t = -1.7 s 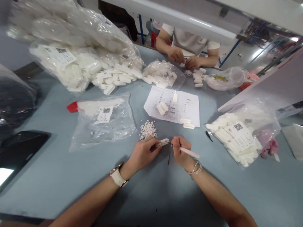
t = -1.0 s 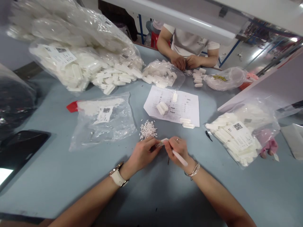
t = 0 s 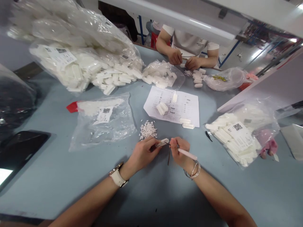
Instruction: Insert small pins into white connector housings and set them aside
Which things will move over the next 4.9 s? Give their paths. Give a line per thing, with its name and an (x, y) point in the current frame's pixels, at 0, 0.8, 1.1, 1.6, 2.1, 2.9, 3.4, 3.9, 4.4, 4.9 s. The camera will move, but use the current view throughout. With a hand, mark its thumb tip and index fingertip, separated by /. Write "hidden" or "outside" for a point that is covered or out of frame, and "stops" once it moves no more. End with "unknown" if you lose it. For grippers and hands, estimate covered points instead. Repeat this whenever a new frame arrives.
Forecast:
pink-handled pick tool: (186, 152) (183, 150) (187, 151) (186, 151) (180, 155) (183, 154) (183, 153) (185, 153) (182, 150) (185, 153)

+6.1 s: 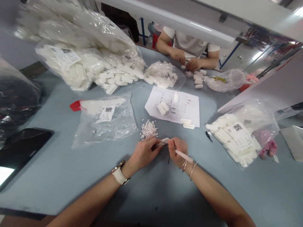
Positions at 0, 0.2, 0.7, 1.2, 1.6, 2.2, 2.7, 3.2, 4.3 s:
pink-handled pick tool: (182, 154) (184, 154) (177, 160) (183, 151) (183, 152) (184, 155) (182, 152) (178, 140) (182, 145)
right hand: (170, 141)/(168, 148) (171, 141)/(169, 146) (165, 144)/(166, 150) (170, 139)/(170, 147) (170, 140)/(169, 148) (170, 142)/(168, 149) (168, 141)/(167, 148) (165, 133)/(168, 143) (170, 135)/(166, 143)

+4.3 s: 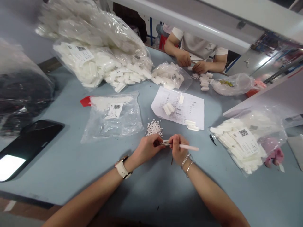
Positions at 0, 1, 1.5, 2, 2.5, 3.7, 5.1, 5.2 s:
pink-handled pick tool: (187, 147) (180, 151) (187, 146) (183, 146) (188, 146) (185, 146) (177, 154) (180, 152)
right hand: (175, 136)/(170, 144) (169, 138)/(167, 145) (175, 135)/(170, 144) (173, 135)/(170, 144) (176, 135)/(170, 144) (173, 135)/(169, 144) (166, 140)/(165, 147) (168, 139)/(166, 146)

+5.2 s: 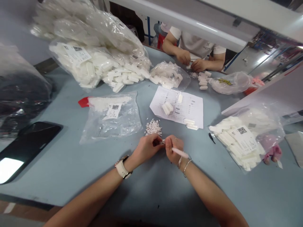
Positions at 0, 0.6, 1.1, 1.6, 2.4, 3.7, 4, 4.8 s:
white connector housing: (163, 142) (164, 142) (164, 142) (164, 141) (165, 138) (194, 116) stops
pink-handled pick tool: (179, 151) (183, 146) (182, 146) (180, 147) (186, 141) (210, 127) (207, 126) (204, 127)
left hand: (163, 144)/(160, 145) (163, 144)/(160, 145) (163, 144)/(160, 145) (163, 144)/(160, 145) (159, 140)/(161, 139) (154, 137)/(160, 136) stops
right hand: (167, 139)/(165, 146) (171, 136)/(167, 145) (170, 136)/(167, 144) (168, 136)/(167, 145) (171, 132)/(175, 137) (198, 118)/(202, 121) (198, 118)/(200, 120) (200, 121)/(200, 122)

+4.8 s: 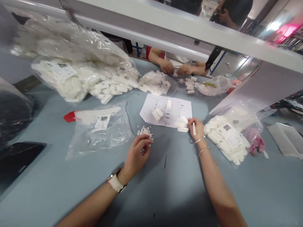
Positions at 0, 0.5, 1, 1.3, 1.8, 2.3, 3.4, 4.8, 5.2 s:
pink-handled pick tool: (194, 128) (193, 129) (194, 128) (194, 128) (185, 121) (174, 108) (165, 155) (161, 152) (161, 151)
white connector housing: (169, 104) (169, 104) (169, 104) (169, 104) (169, 104) (169, 103) (154, 141) (134, 138) (135, 138)
left hand: (147, 144)/(152, 144) (147, 144)/(152, 144) (147, 144)/(152, 144) (147, 144)/(152, 144) (146, 144)/(151, 140) (147, 143)/(151, 139) (151, 143)/(151, 138) (141, 137)/(137, 132) (142, 138)/(138, 133)
right hand: (190, 122)/(190, 124) (190, 122)/(189, 124) (191, 123)/(189, 124) (191, 121)/(190, 123) (178, 115)/(181, 115) (171, 108)/(172, 106) (161, 143)/(161, 149) (160, 141)/(159, 144) (160, 140)/(157, 143)

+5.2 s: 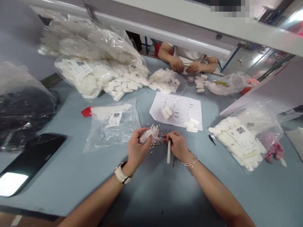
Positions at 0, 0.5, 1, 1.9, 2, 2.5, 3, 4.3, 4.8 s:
pink-handled pick tool: (169, 149) (170, 148) (172, 147) (173, 147) (171, 148) (170, 150) (180, 147) (176, 156) (176, 157)
white connector housing: (145, 136) (146, 136) (146, 136) (147, 136) (147, 136) (149, 137) (157, 141) (158, 145) (158, 147)
left hand: (152, 136)/(148, 131) (152, 136)/(148, 131) (152, 136)/(149, 131) (153, 136)/(150, 132) (153, 136)/(150, 131) (155, 136)/(151, 132) (161, 142)/(162, 140) (164, 143)/(165, 146) (164, 144)/(164, 147)
right hand: (168, 139)/(166, 142) (169, 139)/(167, 142) (170, 137)/(170, 139) (167, 137)/(170, 139) (166, 138)/(169, 140) (169, 139)/(167, 142) (170, 137)/(178, 139) (167, 143)/(173, 146) (166, 146)/(173, 148)

